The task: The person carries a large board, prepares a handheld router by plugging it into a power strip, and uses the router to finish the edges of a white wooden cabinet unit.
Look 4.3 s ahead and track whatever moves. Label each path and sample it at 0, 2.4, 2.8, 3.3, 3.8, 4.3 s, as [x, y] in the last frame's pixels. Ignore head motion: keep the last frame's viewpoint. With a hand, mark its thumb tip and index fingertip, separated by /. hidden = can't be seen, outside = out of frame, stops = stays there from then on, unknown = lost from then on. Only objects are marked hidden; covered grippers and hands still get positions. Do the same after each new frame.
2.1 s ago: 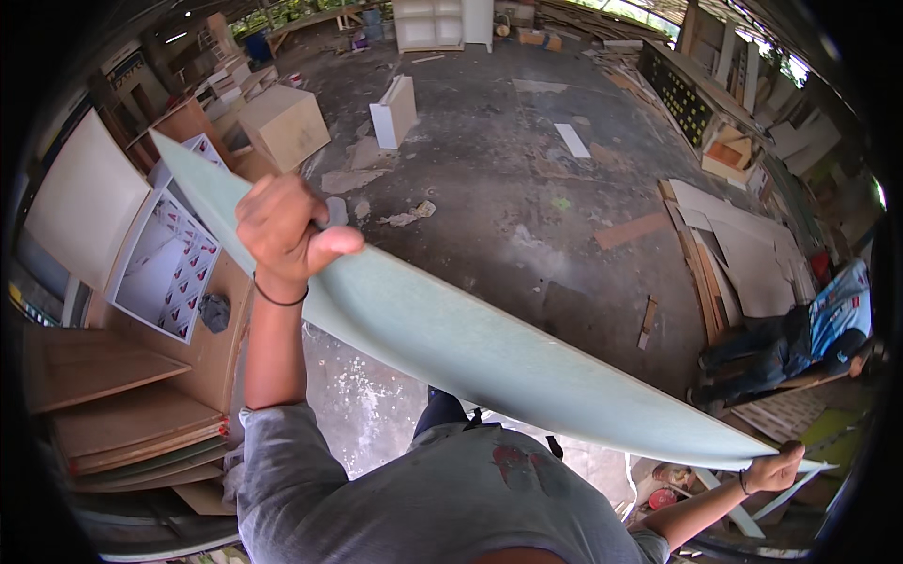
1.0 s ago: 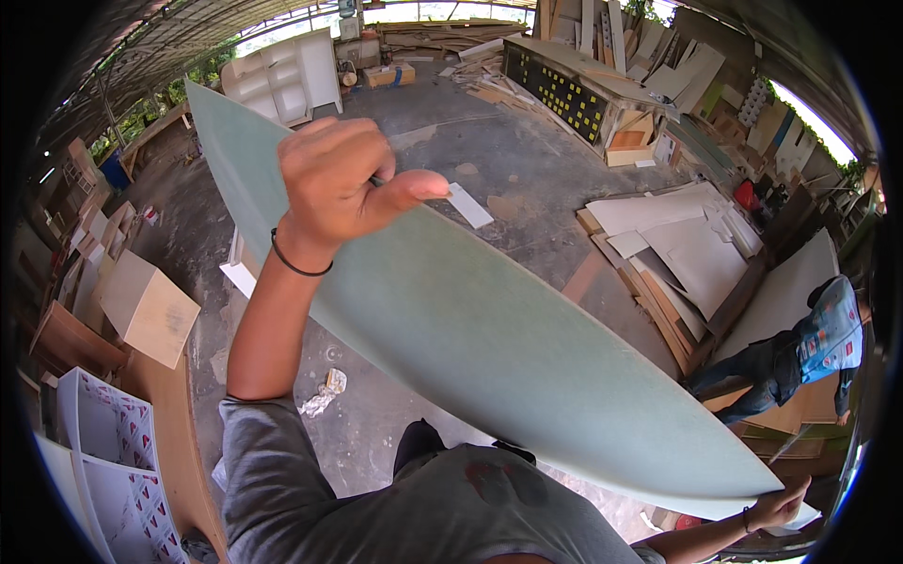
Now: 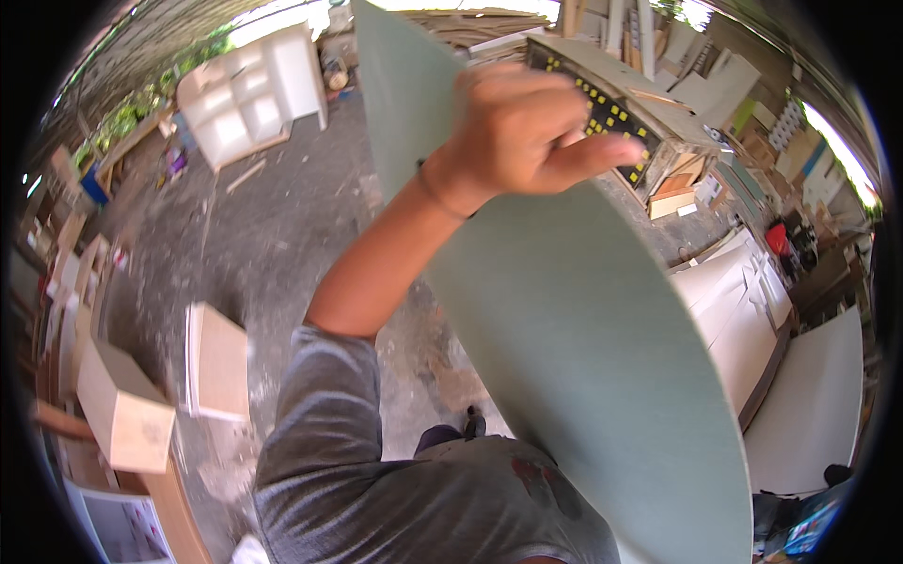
large green laminate board: [564, 317] [539, 7] [524, 9] [543, 22] outside outside
left hand: [631, 161]/[544, 140] outside outside [530, 35]/[522, 47] outside outside

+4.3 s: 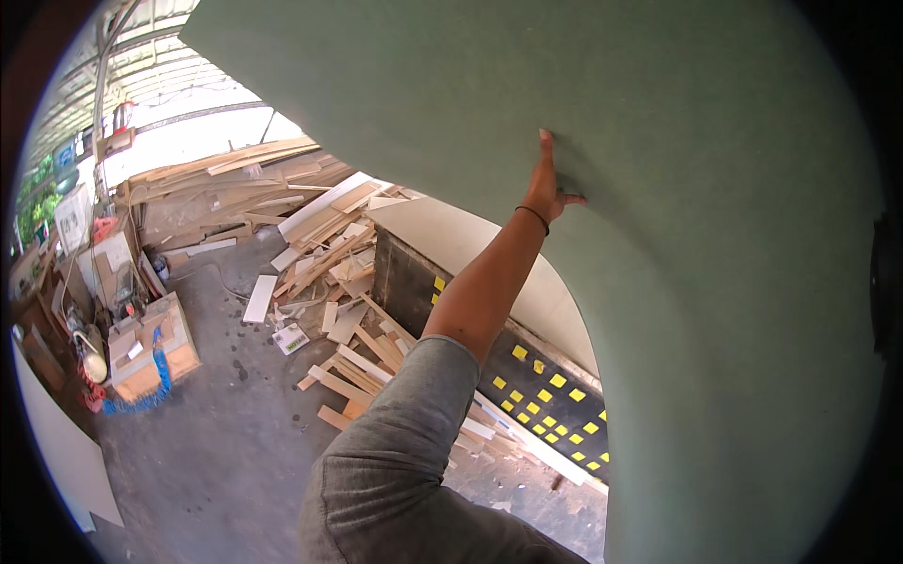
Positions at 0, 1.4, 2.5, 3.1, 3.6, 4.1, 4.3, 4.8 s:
large green laminate board: [635, 141] [643, 234] [392, 302] [355, 315] [355, 343] [373, 284] [383, 267] [363, 264]
left hand: [541, 132]/[555, 147] [498, 179]/[486, 188] [337, 259]/[352, 272] [290, 290]/[299, 298] [308, 279]/[312, 288] [342, 259]/[338, 267] [303, 280]/[298, 303] [291, 290]/[290, 298]

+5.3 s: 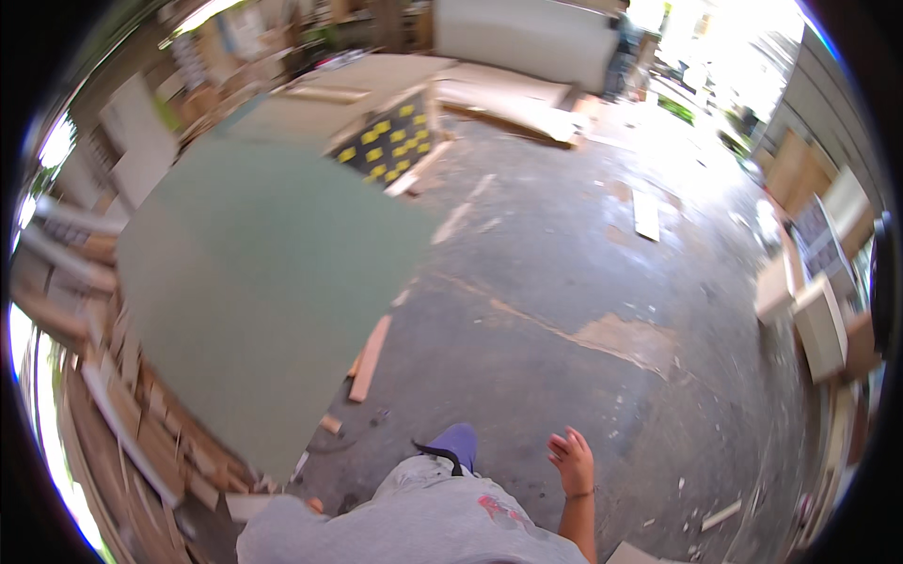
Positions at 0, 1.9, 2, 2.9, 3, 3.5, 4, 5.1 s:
left hand: [315, 490]/[313, 496] [623, 147]/[622, 152] [616, 162]/[611, 168] [635, 101]/[634, 104] [635, 114]/[635, 118] [634, 102]/[634, 106] [631, 87]/[630, 89] [654, 97]/[655, 100]
right hand: [573, 436]/[567, 428] [694, 226]/[694, 231] [696, 193]/[695, 195] [693, 156]/[693, 159] [691, 144]/[691, 147] [665, 93]/[665, 96] [662, 106]/[662, 108] [645, 89]/[644, 91]

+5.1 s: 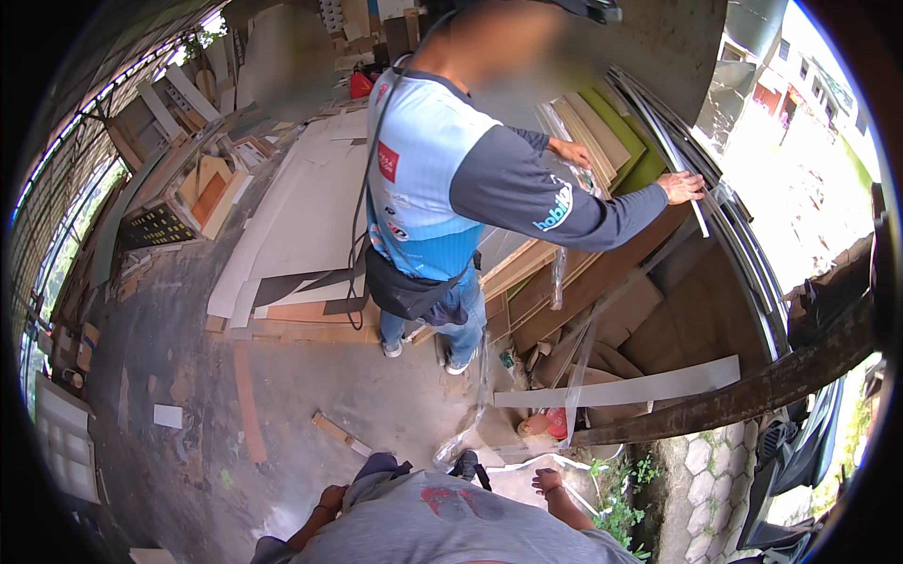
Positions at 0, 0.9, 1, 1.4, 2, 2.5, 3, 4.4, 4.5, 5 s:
left hand: [351, 490]/[347, 491] [313, 538]/[325, 543] [290, 538]/[301, 541] [221, 476]/[221, 475] [217, 487]/[221, 490] [138, 379]/[143, 383] [160, 365]/[162, 371] [190, 170]/[191, 173] [189, 169]/[191, 171] [197, 161]/[198, 165]
right hand: [535, 471]/[534, 471] [420, 453]/[419, 449] [396, 446]/[392, 443] [333, 397]/[337, 398] [186, 346]/[188, 346] [210, 337]/[214, 339] [177, 263]/[180, 265] [229, 160]/[232, 160] [230, 157]/[233, 157] [224, 129]/[219, 126]

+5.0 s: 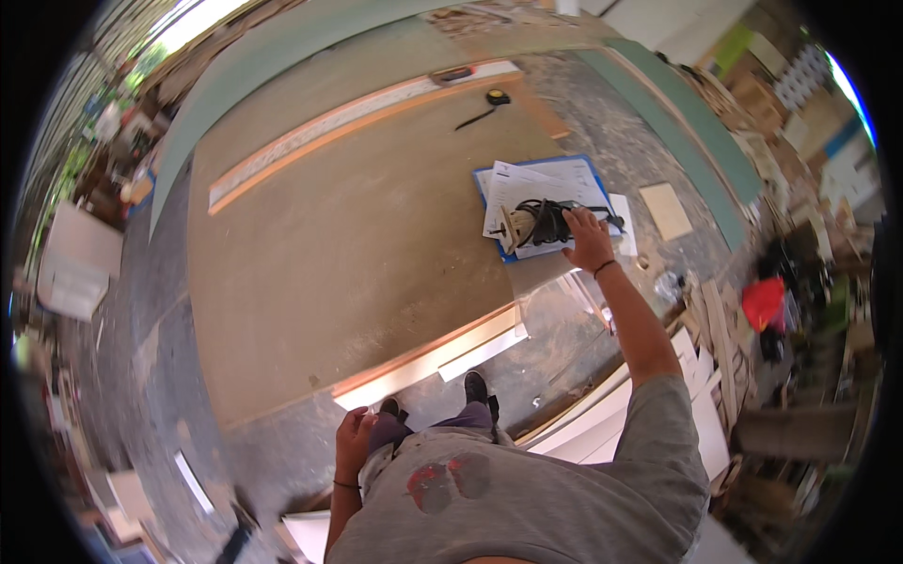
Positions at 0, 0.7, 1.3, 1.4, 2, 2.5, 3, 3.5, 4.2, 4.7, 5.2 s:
teal corded handheld router: [546, 223] [542, 210] [356, 430] [312, 458] [261, 563] [188, 533] [135, 509] [109, 486] [84, 419] [65, 409] [57, 384]
left hand: [367, 416]/[365, 409] [401, 425]/[395, 420] [375, 460]/[353, 398] [325, 482]/[320, 426] outside/[251, 544] [193, 542]/[188, 525] [136, 520]/[135, 505] [109, 492]/[109, 481] [83, 426]/[85, 419] [71, 412]/[74, 406] [62, 382]/[62, 381]
right hand: [566, 253]/[566, 215] [557, 225]/[544, 188] [406, 424]/[366, 396] [352, 454]/[332, 431] [309, 535]/[287, 526] [220, 515]/[208, 506] [149, 478]/[138, 471] [110, 457]/[112, 440] [94, 413]/[92, 408] [66, 389]/[63, 390] [63, 370]/[62, 368]

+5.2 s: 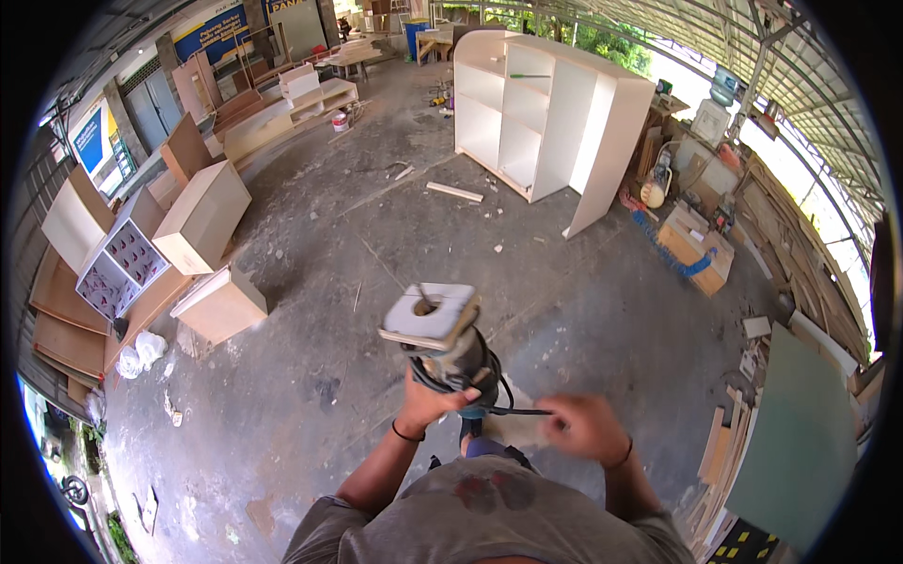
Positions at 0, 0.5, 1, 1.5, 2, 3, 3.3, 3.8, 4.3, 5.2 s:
teal corded handheld router: [451, 352] [459, 216] [449, 156] [458, 117] [455, 94] [430, 78] [433, 82] [461, 62] [439, 70] [417, 77]
left hand: [475, 390]/[455, 340] [471, 225]/[462, 204] [434, 162]/[437, 148] [447, 115]/[449, 109] [430, 121]/[433, 125] [361, 102]/[358, 106] [362, 104]/[361, 108] [366, 96]/[363, 101] [395, 80]/[397, 79] [407, 80]/[412, 76]
right hand: [542, 424]/[543, 406] [465, 255]/[465, 215] [467, 154]/[445, 164] [475, 113]/[462, 118] [459, 85]/[456, 89] [440, 73]/[431, 78] [439, 77]/[438, 84] [456, 61]/[466, 64] [445, 66]/[443, 71] [447, 52]/[445, 55]

